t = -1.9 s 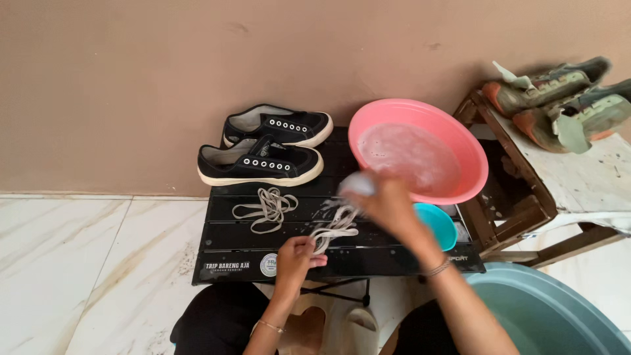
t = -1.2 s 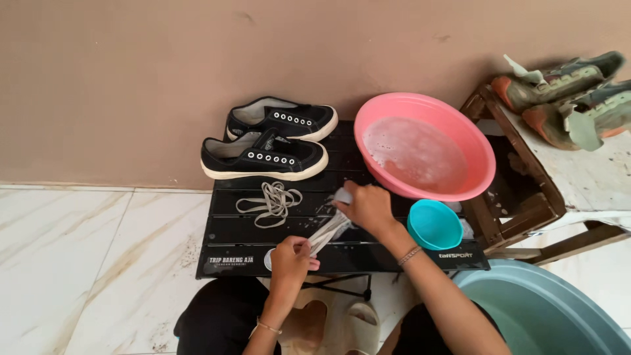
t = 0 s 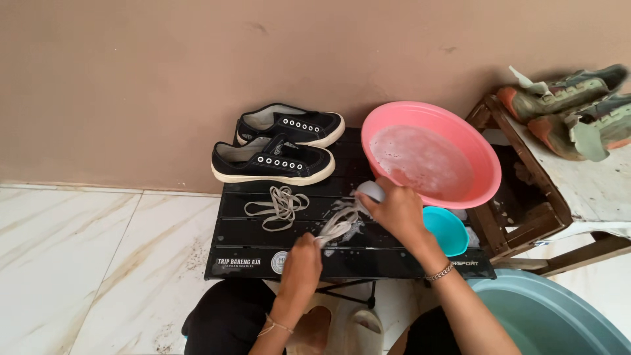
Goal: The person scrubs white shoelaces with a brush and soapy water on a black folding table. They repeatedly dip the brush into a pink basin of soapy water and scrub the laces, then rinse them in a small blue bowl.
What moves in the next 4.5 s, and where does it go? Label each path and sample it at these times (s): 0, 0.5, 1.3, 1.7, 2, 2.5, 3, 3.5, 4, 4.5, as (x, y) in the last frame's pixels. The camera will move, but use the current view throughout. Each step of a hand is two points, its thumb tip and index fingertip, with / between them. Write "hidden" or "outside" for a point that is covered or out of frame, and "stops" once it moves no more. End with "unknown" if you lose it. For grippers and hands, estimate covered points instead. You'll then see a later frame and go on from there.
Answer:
pale lavender scrub brush: (370, 193) (336, 209) (326, 217) (319, 243) (346, 205) (320, 244) (332, 222) (357, 204) (422, 173) (325, 232)
white shoelace: (336, 226) (325, 235) (321, 244) (346, 212) (326, 234) (331, 221) (318, 245) (321, 232) (340, 226) (321, 250)
left hand: (318, 243)/(316, 249) (311, 242)/(319, 249) (304, 248)/(308, 260) (303, 250)/(304, 263) (304, 248)/(303, 267) (302, 255)/(306, 264) (299, 250)/(300, 268) (289, 237)/(286, 260) (322, 259)/(342, 246) (305, 258)/(308, 259)
right hand: (358, 194)/(379, 191) (328, 217)/(343, 206) (314, 228)/(333, 221) (307, 252)/(328, 243) (336, 211)/(351, 189) (306, 258)/(327, 244) (321, 233)/(337, 217) (345, 205)/(362, 200) (403, 174)/(425, 170) (314, 234)/(329, 229)

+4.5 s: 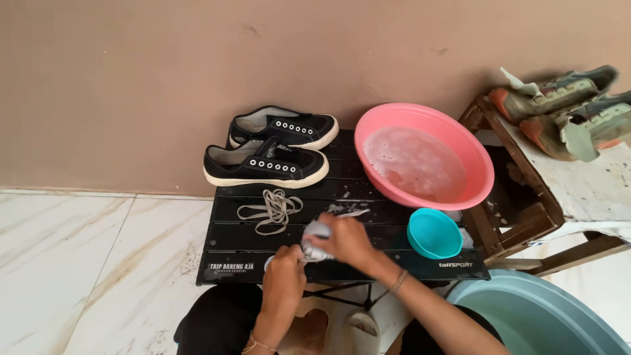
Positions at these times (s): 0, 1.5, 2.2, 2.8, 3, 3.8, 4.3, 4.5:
pale lavender scrub brush: (317, 237) (304, 242) (337, 205) (358, 203) stops
white shoelace: (314, 254) (333, 219) (313, 240) (298, 238) (309, 233) (329, 231) (321, 228) (336, 183)
left hand: (297, 263)/(300, 264) (285, 266)/(286, 270) (284, 264)/(284, 270) (272, 238)/(275, 240) (302, 229)/(297, 221) (337, 250)/(333, 239) (320, 238)/(321, 232) (290, 231)/(267, 208)
right hand: (306, 239)/(321, 233) (298, 246)/(308, 233) (325, 212)/(345, 205) (357, 200)/(374, 194) (326, 230)/(312, 204) (332, 191)/(335, 214) (333, 178)/(342, 202) (339, 169)/(337, 171)

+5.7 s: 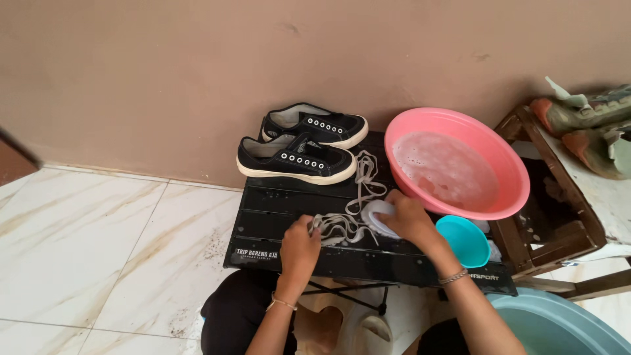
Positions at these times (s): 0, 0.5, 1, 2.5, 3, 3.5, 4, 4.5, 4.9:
pale lavender scrub brush: (380, 216) (372, 215) (376, 214) (402, 217) (402, 217) (393, 213) (397, 218) stops
white shoelace: (339, 228) (334, 236) (335, 242) (351, 225) (362, 222) (366, 224) (354, 211) (323, 222) (349, 204)
left hand: (317, 231)/(313, 223) (311, 234)/(313, 233) (311, 247)/(316, 247) (332, 214)/(337, 212) (334, 238)/(327, 219) (343, 235)/(343, 231) (309, 208)/(315, 204) (283, 190)/(294, 188) (296, 206)/(295, 201)
right hand: (378, 216)/(386, 205) (365, 226)/(375, 212) (365, 220)/(375, 209) (351, 236)/(347, 230) (388, 196)/(379, 200) (391, 223)/(386, 199) (409, 180)/(397, 195) (341, 256)/(337, 259) (406, 194)/(401, 203)

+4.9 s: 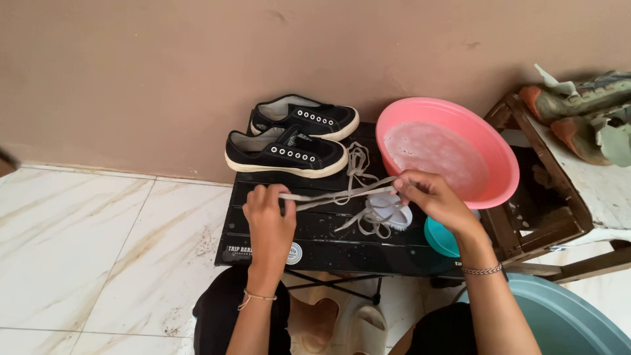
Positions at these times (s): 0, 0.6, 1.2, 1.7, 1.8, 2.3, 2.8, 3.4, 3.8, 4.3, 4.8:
white shoelace: (340, 197) (356, 214) (327, 181) (323, 184) (325, 186) (311, 191) (314, 218) (294, 211) (337, 208) (290, 215) (363, 187)
left hand: (286, 200)/(285, 195) (339, 208)/(346, 218) (249, 178)/(259, 180) (259, 178)/(264, 179) (251, 181)/(255, 181) (230, 187)/(231, 185) (279, 191)/(278, 179) (345, 214)/(344, 216) (333, 210)/(330, 214) (352, 219)/(356, 210) (313, 203)/(322, 205)
right hand: (398, 185)/(392, 194) (365, 208)/(360, 210) (411, 192)/(406, 193) (398, 194)/(394, 191) (403, 194)/(399, 192) (399, 203)/(396, 201) (392, 207)/(383, 200) (373, 210)/(367, 210) (390, 209)/(386, 209) (356, 219)/(347, 219) (434, 166)/(422, 169)

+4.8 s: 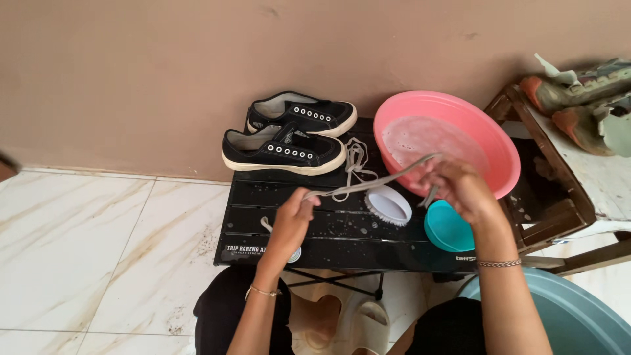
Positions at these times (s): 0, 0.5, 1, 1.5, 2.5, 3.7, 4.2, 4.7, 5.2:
pale lavender scrub brush: (388, 205) (388, 205) (388, 205) (378, 196) (345, 222) (333, 226) (358, 198) (343, 218) (361, 195)
white shoelace: (360, 186) (350, 203) (341, 217) (349, 224) (326, 236) (378, 213) (341, 228) (379, 212) (342, 230)
left hand: (309, 203)/(319, 205) (349, 195)/(359, 190) (306, 224)/(308, 225) (299, 230)/(298, 225) (326, 243)/(325, 251) (315, 246)/(323, 247) (329, 240)/(327, 242) (323, 234)/(320, 244) (328, 237)/(321, 245)
right hand: (431, 163)/(419, 167) (339, 245)/(332, 236) (375, 217)/(368, 211) (375, 198)/(380, 186) (331, 225)/(346, 217) (321, 239)/(340, 231) (349, 207)/(364, 198) (331, 229)/(350, 224) (348, 207)/(366, 201)

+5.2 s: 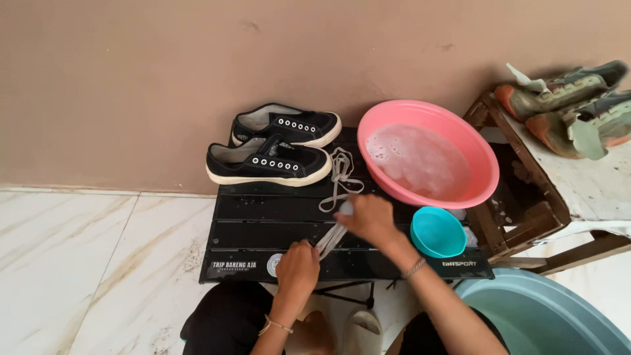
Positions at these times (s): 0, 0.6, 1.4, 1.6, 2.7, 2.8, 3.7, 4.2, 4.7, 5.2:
pale lavender scrub brush: (346, 209) (352, 207) (361, 194) (414, 157) (331, 226) (326, 240) (325, 241) (352, 217) (336, 212) (326, 227)
white shoelace: (330, 240) (334, 238) (344, 233) (353, 228) (322, 246) (362, 217) (365, 219) (323, 229) (320, 234) (319, 241)
left hand: (317, 247)/(310, 255) (316, 251)/(316, 262) (319, 248)/(315, 259) (320, 252)/(319, 260) (316, 253)/(318, 259) (314, 252)/(318, 259) (311, 252)/(314, 252) (302, 237)/(302, 237) (305, 240)/(306, 238) (308, 246)/(308, 248)
right hand: (336, 216)/(353, 210) (341, 213)/(359, 209) (346, 197)/(366, 197) (399, 157)/(417, 150) (323, 237)/(334, 225) (311, 254)/(325, 239) (316, 248)/(328, 240) (343, 222)/(356, 215) (329, 220)/(340, 209) (318, 232)/(327, 225)

